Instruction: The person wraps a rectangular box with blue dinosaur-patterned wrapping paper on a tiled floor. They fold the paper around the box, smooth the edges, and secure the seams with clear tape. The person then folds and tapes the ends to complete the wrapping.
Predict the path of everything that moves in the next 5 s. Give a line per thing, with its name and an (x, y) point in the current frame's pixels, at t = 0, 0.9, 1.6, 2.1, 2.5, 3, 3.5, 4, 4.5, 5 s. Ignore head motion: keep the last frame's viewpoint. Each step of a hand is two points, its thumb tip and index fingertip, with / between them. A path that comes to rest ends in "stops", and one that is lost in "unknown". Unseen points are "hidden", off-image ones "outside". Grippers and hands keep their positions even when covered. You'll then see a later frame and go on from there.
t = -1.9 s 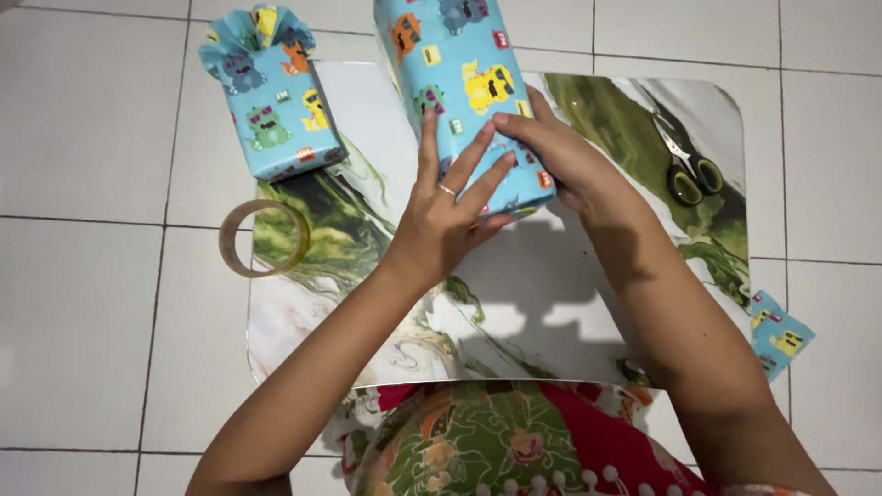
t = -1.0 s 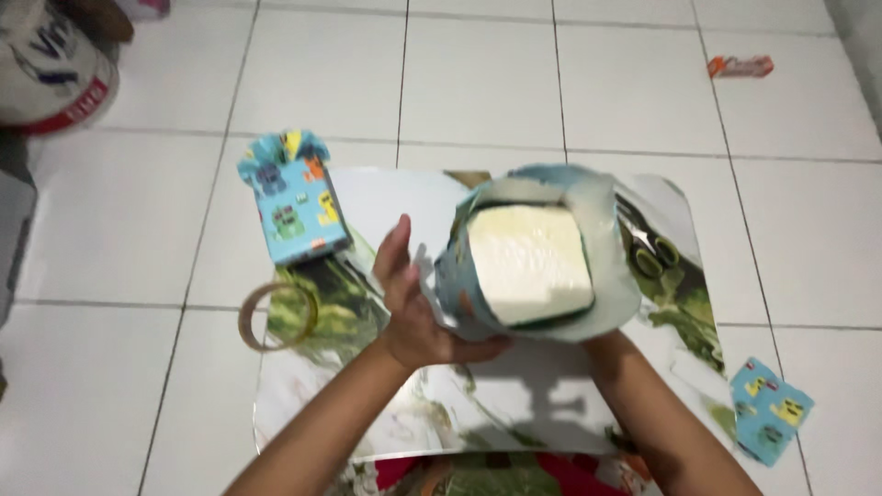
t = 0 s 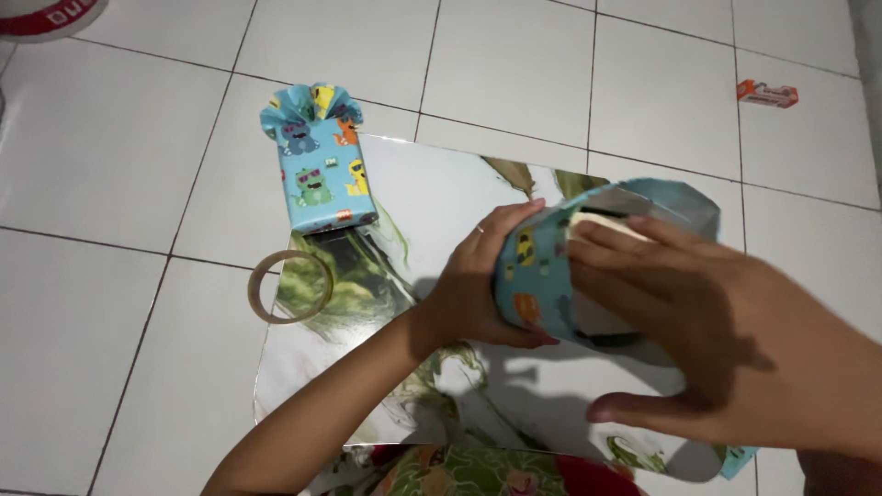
large box in blue dinosaur wrapping paper: (593, 269) (593, 270) (596, 285) (582, 305) (582, 310) (576, 312) (584, 309) (588, 306) (591, 300) (594, 296)
left hand: (553, 341)/(537, 206) (559, 343)/(537, 210) (552, 385)/(504, 256) (557, 388)/(557, 295) (550, 385)/(563, 301) (562, 376)/(556, 282) (561, 377)/(576, 284) (554, 381)/(576, 289) (546, 378)/(559, 281) (548, 367)/(571, 282)
right hand: (601, 409)/(590, 280) (581, 404)/(560, 298) (705, 333)/(695, 262) (628, 378)/(612, 299) (644, 379)/(604, 314) (611, 390)/(595, 320) (596, 385)/(593, 307) (673, 416)/(659, 284) (607, 252)/(573, 218) (598, 235)/(581, 204)

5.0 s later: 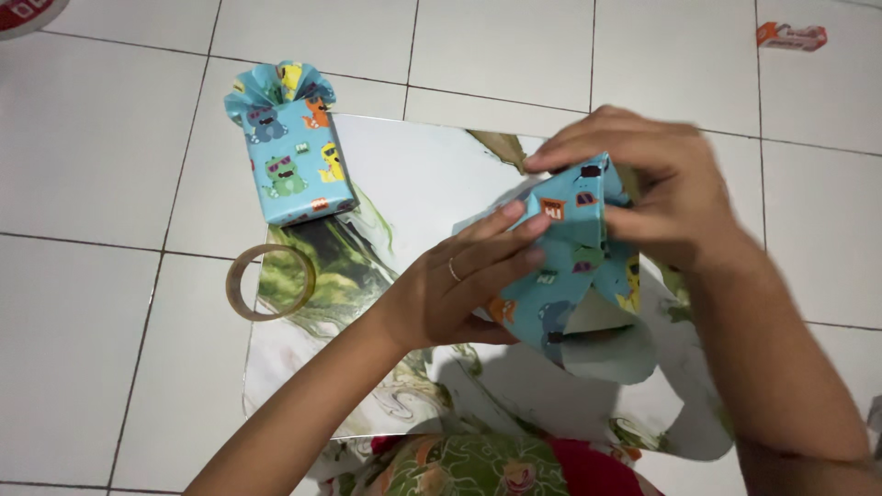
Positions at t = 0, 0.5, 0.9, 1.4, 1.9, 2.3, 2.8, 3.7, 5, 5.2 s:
large box in blue dinosaur wrapping paper: (568, 267) (560, 262) (559, 270) (571, 262) (572, 261) (578, 264) (576, 261) (582, 264) (584, 244) (588, 249)
left hand: (528, 342)/(541, 254) (531, 328)/(533, 256) (530, 326)/(539, 255) (540, 325)/(551, 251) (554, 339)/(571, 234) (549, 349)/(551, 275) (541, 349)/(578, 285) (542, 348)/(589, 288) (539, 322)/(592, 214) (538, 324)/(590, 216)
right hand: (569, 201)/(548, 169) (540, 206)/(546, 195) (601, 236)/(567, 230) (655, 241)/(585, 214) (611, 310)/(630, 247) (576, 332)/(589, 291) (577, 321)/(592, 300) (662, 402)/(618, 287) (645, 201)/(663, 179) (630, 303)/(628, 254)

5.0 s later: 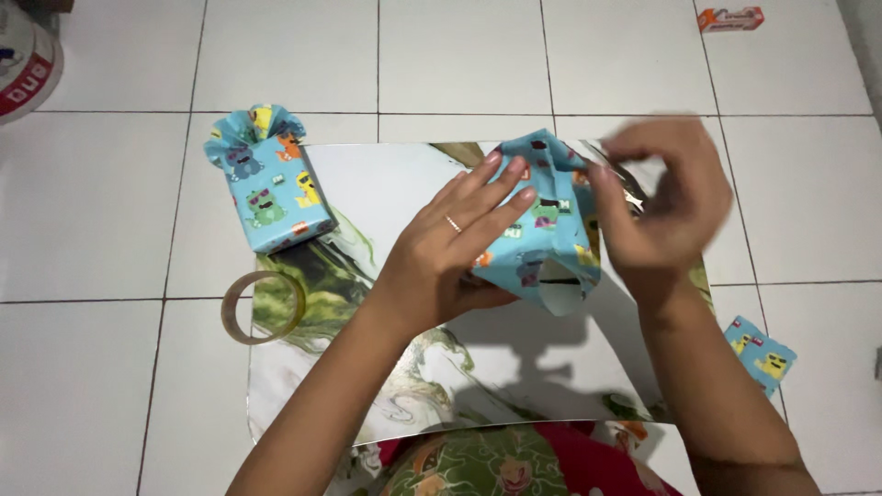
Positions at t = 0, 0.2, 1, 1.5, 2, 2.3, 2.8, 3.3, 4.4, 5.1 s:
large box in blue dinosaur wrapping paper: (537, 223) (539, 227) (541, 211) (547, 209) (554, 217) (551, 213) (548, 219) (536, 222) (544, 233) (541, 238)
left hand: (510, 305)/(534, 193) (510, 306)/(534, 196) (533, 255)/(529, 263) (539, 233)/(539, 239) (536, 253)/(525, 277) (550, 281)/(524, 257) (546, 284)/(522, 237) (527, 182)/(512, 132) (536, 185)/(539, 165) (526, 187)/(534, 162)
right hand: (585, 176)/(596, 153) (580, 272)/(573, 227) (585, 244)/(587, 248) (586, 235)/(587, 242) (579, 264)/(591, 261) (577, 264)/(592, 263) (549, 189)/(552, 121) (557, 166)/(549, 137) (537, 171)/(564, 158) (528, 169)/(543, 166)

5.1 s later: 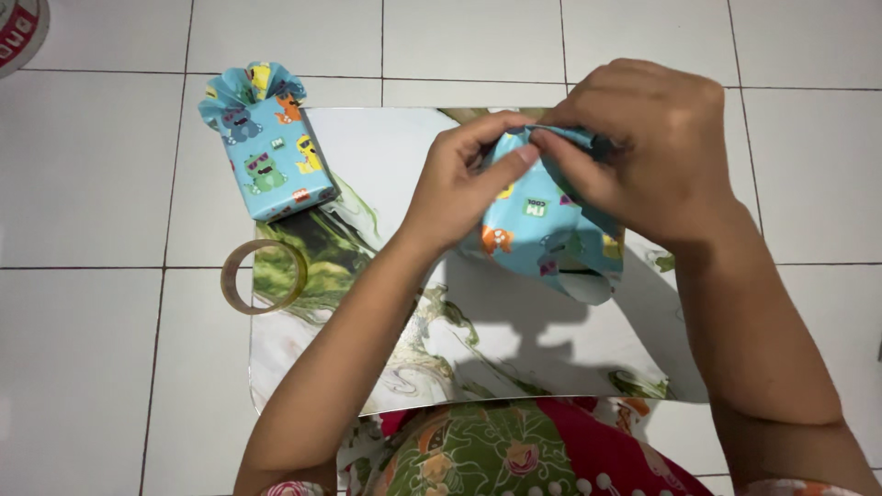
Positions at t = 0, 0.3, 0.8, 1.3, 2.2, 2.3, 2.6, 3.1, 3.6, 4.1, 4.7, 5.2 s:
large box in blue dinosaur wrapping paper: (549, 209) (547, 214) (549, 214) (550, 230) (559, 232) (558, 231) (558, 234) (551, 232) (559, 235) (560, 233) (547, 239) (547, 241)
left hand: (533, 154)/(543, 126) (521, 152)/(539, 129) (546, 164)/(561, 139) (551, 208)/(576, 189) (535, 226)/(561, 219) (533, 228)/(558, 217) (538, 235)/(557, 232) (538, 188)/(568, 138) (523, 196)/(590, 153) (525, 185)/(585, 167) (502, 202)/(569, 183) (474, 270)/(561, 225)
right hand: (537, 133)/(555, 128) (536, 140)/(551, 132) (574, 153)/(585, 142) (572, 174)/(594, 173) (581, 193)/(585, 189) (591, 187)/(605, 177) (593, 184)/(611, 184) (605, 167)/(604, 145) (619, 158)/(627, 162) (625, 160)/(637, 165) (630, 180)/(625, 164) (618, 198)/(592, 181)

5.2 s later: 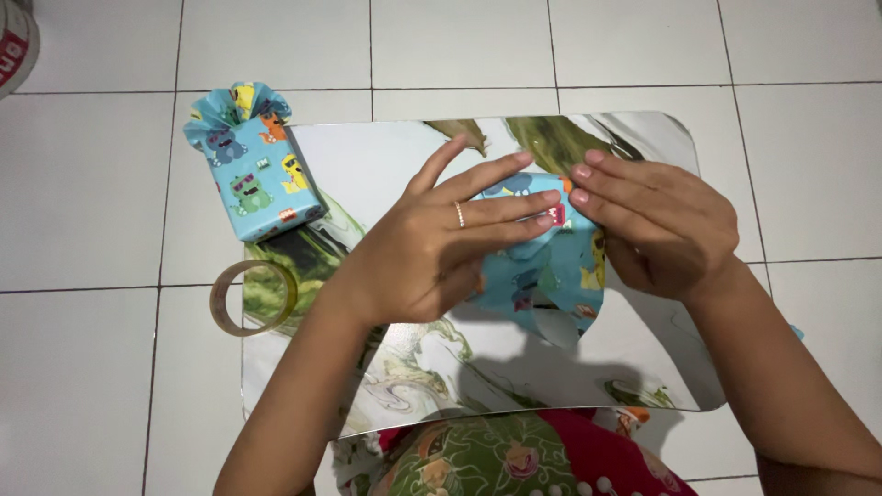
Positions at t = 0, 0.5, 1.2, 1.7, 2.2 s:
large box in blue dinosaur wrapping paper: (537, 248) (535, 236) (538, 225) (543, 217) (542, 212)
left hand: (468, 278)/(550, 232) (539, 299)/(556, 249) (530, 233)/(524, 244) (537, 225)/(515, 234) (538, 209)/(501, 214)
right hand: (606, 204)/(579, 189) (544, 285)/(564, 266) (577, 247)/(585, 253) (571, 231)/(581, 226) (569, 218)/(573, 227)

